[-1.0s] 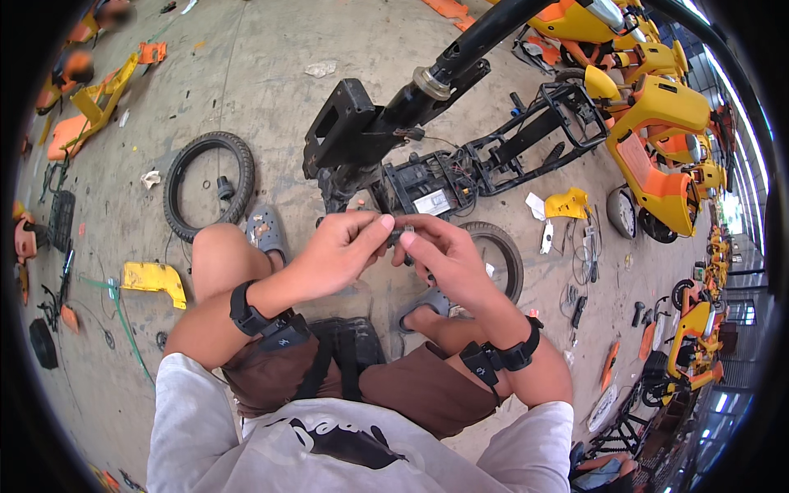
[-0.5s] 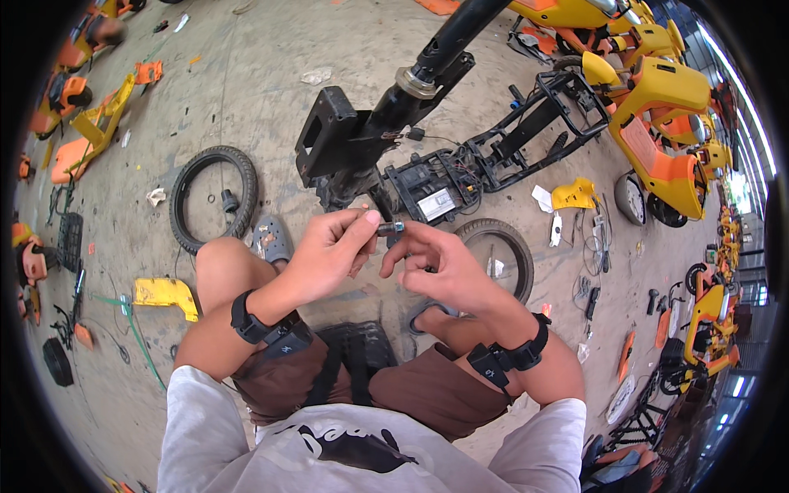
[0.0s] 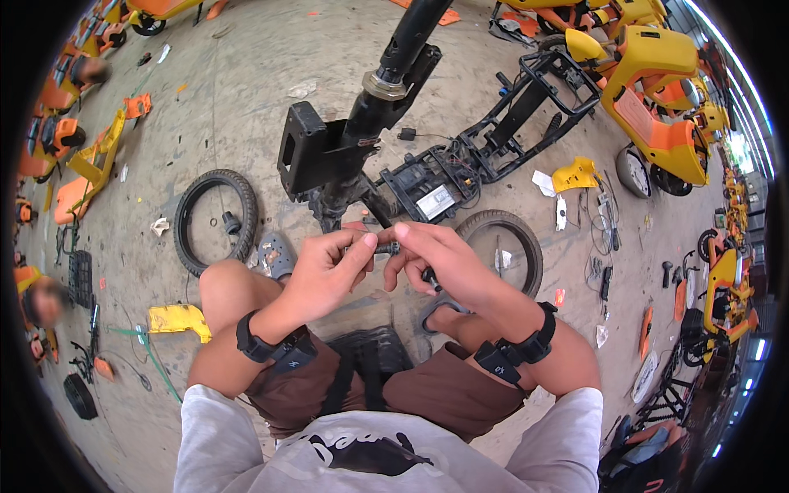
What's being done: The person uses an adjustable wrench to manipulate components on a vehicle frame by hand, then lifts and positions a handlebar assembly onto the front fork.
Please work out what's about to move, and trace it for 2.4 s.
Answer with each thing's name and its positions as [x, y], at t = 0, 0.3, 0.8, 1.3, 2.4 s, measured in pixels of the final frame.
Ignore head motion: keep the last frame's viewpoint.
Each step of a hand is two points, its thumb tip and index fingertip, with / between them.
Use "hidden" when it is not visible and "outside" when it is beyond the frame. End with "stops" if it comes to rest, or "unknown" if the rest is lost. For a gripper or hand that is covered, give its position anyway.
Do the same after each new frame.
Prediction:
small metal bolt: [383, 248] [378, 245] [361, 265] [344, 249] hidden
small black metal clamp piece: [430, 279] [430, 280] [413, 234] [401, 241] [395, 259]
left hand: [370, 235]/[370, 267] [367, 233]/[365, 266] [373, 237]/[383, 254] [386, 234]/[393, 261] [383, 253]/[386, 275]
right hand: [397, 256]/[376, 244] [396, 248]/[374, 241] [418, 238]/[394, 199] [396, 261]/[396, 201] [387, 134]/[393, 132]

